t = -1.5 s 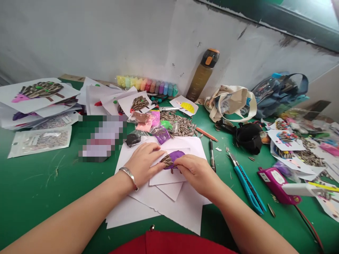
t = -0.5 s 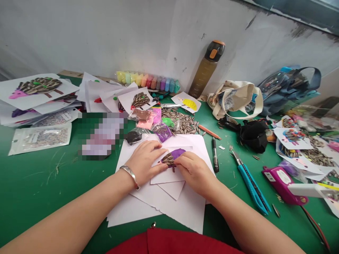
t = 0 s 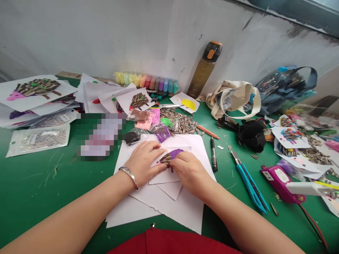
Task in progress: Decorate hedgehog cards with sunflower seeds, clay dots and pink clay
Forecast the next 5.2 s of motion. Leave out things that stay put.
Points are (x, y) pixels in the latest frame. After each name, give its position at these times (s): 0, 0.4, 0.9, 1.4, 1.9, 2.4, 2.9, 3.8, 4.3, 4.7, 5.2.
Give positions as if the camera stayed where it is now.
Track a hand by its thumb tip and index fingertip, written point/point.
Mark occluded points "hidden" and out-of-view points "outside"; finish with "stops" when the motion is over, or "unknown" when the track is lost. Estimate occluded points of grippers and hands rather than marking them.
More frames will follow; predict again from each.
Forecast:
striped sunflower seed: hidden hidden hidden hidden (200, 133) (178, 146) (172, 150) (170, 152) (172, 151) (171, 152) hidden
right hand: (174, 165)/(171, 170) (178, 163)/(177, 170) (178, 161)/(177, 168) (198, 143)/(192, 144) (205, 134)/(201, 135) (184, 147)/(180, 148) (179, 150)/(175, 154) (174, 148)/(172, 155) (178, 149)/(177, 156) (176, 149)/(175, 155) (200, 130)/(196, 129)

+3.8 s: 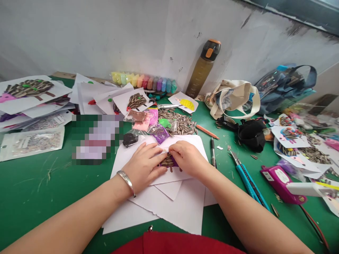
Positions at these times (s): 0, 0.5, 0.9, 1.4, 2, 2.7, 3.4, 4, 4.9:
striped sunflower seed: hidden hidden hidden (196, 128) (192, 136) (172, 153) (172, 153) (169, 155) (171, 157)
right hand: (172, 150)/(170, 157) (176, 151)/(175, 158) (174, 150)/(174, 157) (199, 131)/(195, 129) (196, 135)/(190, 134) (178, 151)/(172, 153) (179, 154)/(174, 156) (177, 158)/(174, 161) (177, 157)/(176, 163)

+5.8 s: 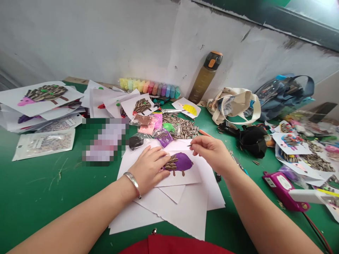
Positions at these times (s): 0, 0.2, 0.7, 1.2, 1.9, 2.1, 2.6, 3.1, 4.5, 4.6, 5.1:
striped sunflower seed: (189, 146) (176, 163) (179, 160) (178, 161) (176, 162) (177, 161) (175, 162) (175, 162) hidden hidden hidden
right hand: (193, 147)/(191, 146) (182, 165)/(178, 165) (186, 160)/(179, 159) (185, 160)/(178, 158) (183, 161)/(178, 163) (182, 162)/(177, 164) (180, 162)/(176, 166) (179, 162)/(176, 167) (195, 144)/(190, 146) (197, 138)/(191, 140) (194, 136)/(191, 138)

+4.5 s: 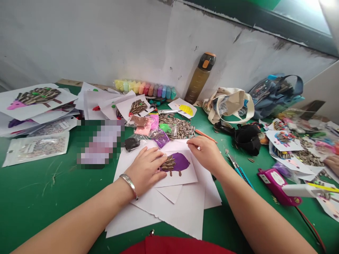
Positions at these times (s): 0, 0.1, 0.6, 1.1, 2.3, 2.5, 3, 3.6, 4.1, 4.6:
striped sunflower seed: hidden hidden hidden hidden (191, 132) (185, 145) (175, 167) stops
right hand: (191, 144)/(186, 146) (193, 138)/(187, 141) (190, 136)/(187, 138) (190, 134)/(188, 138) (195, 133)/(191, 135) (190, 145)/(186, 147) (182, 166)/(175, 167) (180, 164)/(177, 167) (178, 166)/(176, 171) (179, 166)/(177, 170)

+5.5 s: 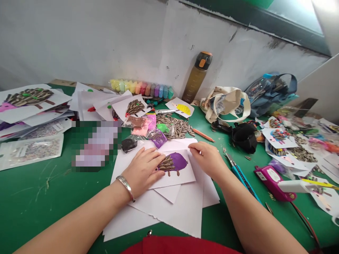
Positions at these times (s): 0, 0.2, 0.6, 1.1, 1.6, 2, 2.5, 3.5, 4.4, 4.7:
striped sunflower seed: hidden hidden (191, 131) (179, 150) (169, 156) (164, 159) (162, 162) (162, 163) hidden hidden
left hand: (162, 170)/(166, 158) (161, 171)/(166, 159) (160, 172)/(165, 159) (158, 168)/(162, 160) (153, 171)/(157, 170) (154, 173)/(157, 169) (156, 177)/(157, 169) (155, 179)/(156, 171) (157, 171)/(161, 163) (159, 171)/(164, 160)
right hand: (193, 149)/(187, 149) (197, 137)/(192, 139) (194, 135)/(192, 137) (185, 148)/(181, 149) (179, 159)/(168, 160) (172, 164)/(166, 167) (170, 167)/(166, 171) (170, 167)/(165, 173) (182, 153)/(175, 153) (177, 153)/(171, 152)

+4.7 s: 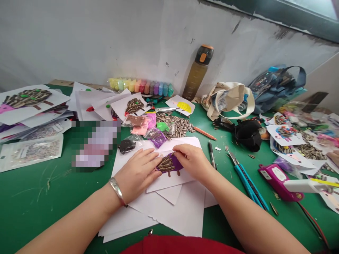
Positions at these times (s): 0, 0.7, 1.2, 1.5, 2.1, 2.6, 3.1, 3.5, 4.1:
striped sunflower seed: hidden hidden hidden hidden hidden (181, 130) (178, 155) (176, 157) (174, 158)
right hand: (178, 152)/(171, 151) (176, 152)/(172, 156) (173, 155)/(170, 161) (177, 152)/(175, 157) (188, 139)/(182, 142) (186, 132)/(183, 137) (182, 156)/(178, 158) (181, 158)/(176, 159) (178, 156)/(173, 158)

